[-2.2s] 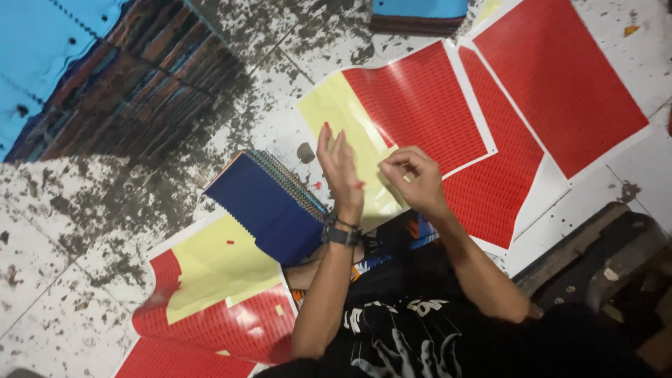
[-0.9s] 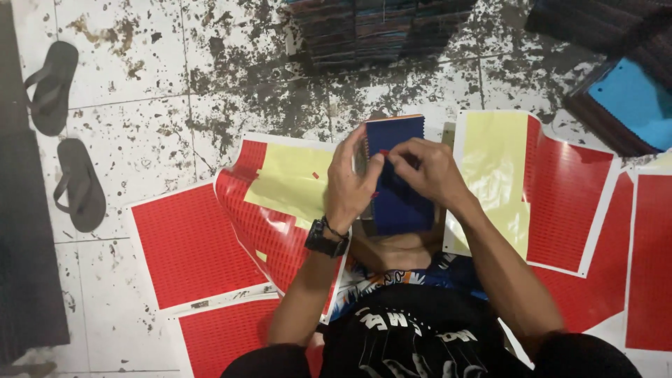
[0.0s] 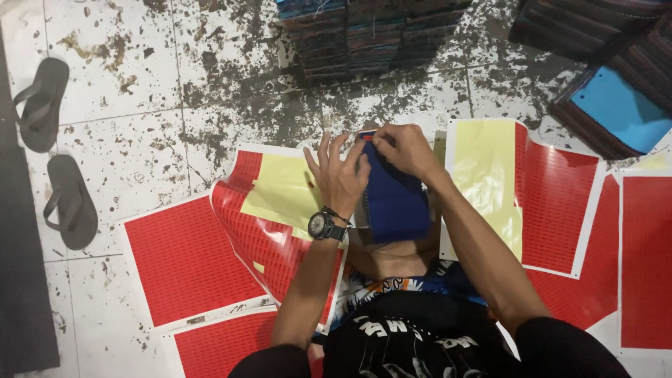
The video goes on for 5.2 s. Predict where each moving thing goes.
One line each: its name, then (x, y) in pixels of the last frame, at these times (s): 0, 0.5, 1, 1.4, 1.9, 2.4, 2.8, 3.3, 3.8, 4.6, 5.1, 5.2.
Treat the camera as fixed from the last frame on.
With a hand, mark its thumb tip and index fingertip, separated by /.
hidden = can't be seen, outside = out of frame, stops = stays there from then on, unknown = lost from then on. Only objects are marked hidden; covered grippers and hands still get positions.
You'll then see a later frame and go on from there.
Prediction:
left hand: (362, 155)/(363, 143) (358, 158)/(364, 139) (346, 157)/(344, 126) (353, 159)/(351, 128) (362, 152)/(356, 138) (359, 155)/(364, 138) (356, 156)/(355, 132) (351, 155)/(339, 122) (361, 154)/(361, 140) (353, 151)/(356, 137) (344, 144)/(340, 129) (342, 141)/(336, 128)
right hand: (378, 144)/(375, 141) (376, 138)/(372, 127) (371, 160)/(373, 152) (372, 149)/(368, 144) (375, 141)/(374, 141) (373, 137)/(374, 136) (372, 135)/(377, 140) (370, 151)/(368, 146) (375, 143)/(372, 143) (377, 133)/(379, 136) (379, 155)/(373, 149) (381, 152)/(369, 150)

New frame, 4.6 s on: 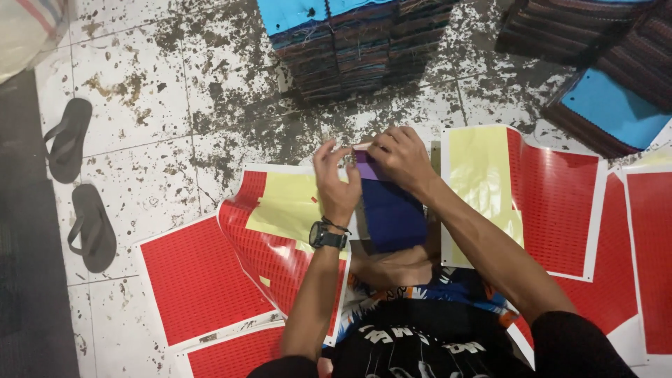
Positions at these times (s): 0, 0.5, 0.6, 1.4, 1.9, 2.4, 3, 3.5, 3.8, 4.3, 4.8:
small red sticker: hidden hidden hidden hidden hidden hidden (353, 178) (361, 156) (361, 151) hidden hidden
left hand: (349, 165)/(351, 153) (340, 159)/(335, 145) (338, 156)/(332, 145) (353, 163)/(352, 146) (357, 172)/(361, 156) (352, 170)/(355, 154) (353, 141)/(355, 129) (345, 156)/(342, 150) (352, 164)/(355, 158) (355, 169)/(360, 154) (334, 146)/(341, 137)
right hand: (372, 148)/(374, 150) (375, 168)/(369, 162) (377, 165)/(365, 164) (370, 157)/(367, 158) (366, 155)/(369, 158) (374, 148)/(377, 152) (364, 182)/(360, 179) (369, 162)/(369, 161) (371, 156)/(369, 156) (373, 147)/(371, 141) (374, 186)/(374, 176)

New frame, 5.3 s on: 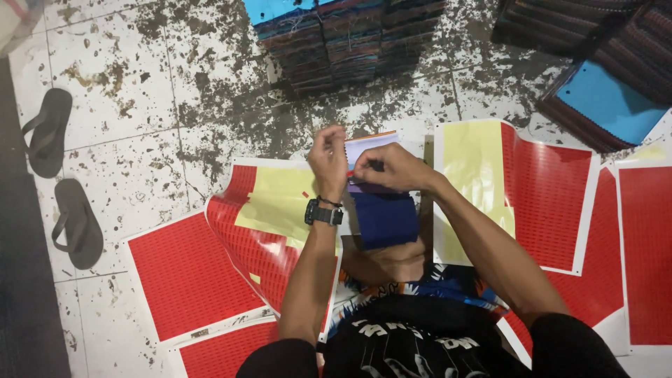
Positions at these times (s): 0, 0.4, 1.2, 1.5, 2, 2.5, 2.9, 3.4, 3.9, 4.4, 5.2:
small red sticker: (351, 174) (355, 146) (354, 145) hidden hidden hidden hidden hidden hidden hidden hidden
left hand: (341, 135)/(343, 128) (349, 160)/(352, 155) (349, 164)/(353, 150) (347, 166)/(350, 151) (341, 156)/(353, 145) (339, 153)/(352, 160) (332, 152)/(355, 150) (354, 171)/(362, 165) (342, 176)/(329, 155) (353, 178)/(333, 150) (481, 222)/(498, 199)
right hand: (359, 180)/(358, 176) (365, 150)/(361, 149) (365, 147)/(368, 140) (367, 142)/(369, 146) (369, 159)/(371, 158) (382, 186)/(346, 146) (377, 162)/(367, 144) (399, 238)/(392, 234) (396, 193)/(406, 161) (405, 187)/(421, 153) (485, 210)/(494, 207)

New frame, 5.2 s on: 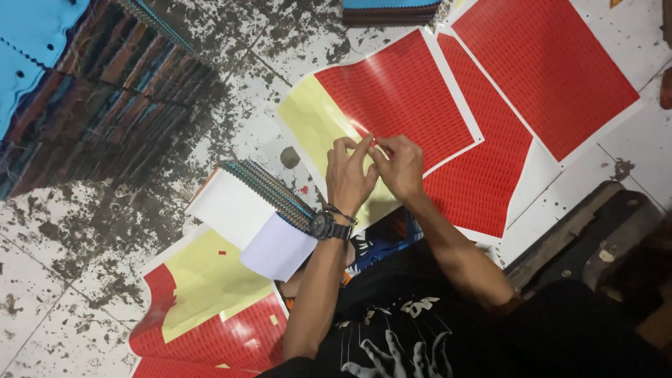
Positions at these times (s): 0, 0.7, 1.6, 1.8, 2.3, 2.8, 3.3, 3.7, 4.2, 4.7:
left hand: (374, 167)/(371, 138) (367, 160)/(359, 144) (363, 153)/(329, 130) (372, 168)/(340, 132) (364, 157)/(327, 128) (369, 157)/(331, 122) (363, 161)/(326, 124) (363, 158)/(328, 121) (364, 147)/(320, 121) (324, 129)/(306, 117)
right hand: (371, 152)/(377, 143) (370, 152)/(377, 141) (375, 152)/(380, 135) (365, 148)/(371, 147) (367, 142)/(373, 138) (360, 144)/(369, 137) (370, 141)/(376, 135) (364, 136)/(371, 130) (361, 135)/(365, 133) (362, 128)/(367, 122)

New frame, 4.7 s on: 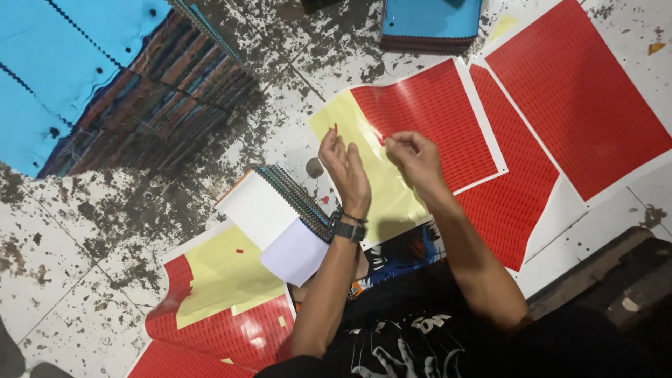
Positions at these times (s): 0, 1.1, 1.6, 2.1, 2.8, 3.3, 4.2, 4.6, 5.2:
small red sticker: hidden hidden hidden (231, 231) (226, 214) (227, 206) (223, 208) hidden hidden
left hand: (351, 140)/(334, 126) (348, 143)/(325, 132) (292, 159)/(308, 141) (201, 245)/(230, 231) (232, 232)/(215, 224) (237, 224)/(221, 213) (219, 233)/(195, 223) (214, 238)/(195, 227) (227, 231)/(194, 215)
right hand: (387, 142)/(392, 136) (383, 152)/(389, 147) (349, 170)/(353, 155) (249, 227)/(244, 227) (236, 215)/(236, 213) (236, 208)/(239, 205) (225, 199)/(223, 199) (239, 200)/(245, 202) (236, 210)/(236, 208)

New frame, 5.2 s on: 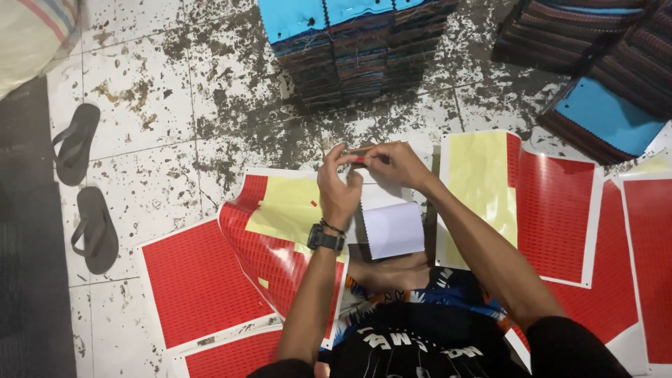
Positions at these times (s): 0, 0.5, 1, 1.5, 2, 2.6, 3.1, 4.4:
small red sticker: hidden hidden hidden (340, 157) (354, 169) (361, 156) hidden hidden
left hand: (355, 175)/(345, 145) (356, 170)/(357, 162) (355, 174)/(360, 158) (338, 172)/(331, 153) (344, 171)/(342, 150) (357, 169)/(357, 161) (358, 174)/(361, 159) (357, 172)/(357, 165)
right hand: (367, 165)/(365, 164) (370, 161)/(368, 162) (370, 159)/(378, 156) (370, 153)/(376, 157) (369, 173)/(366, 169) (371, 158)/(368, 159) (373, 156)/(372, 146) (368, 161)/(367, 161)

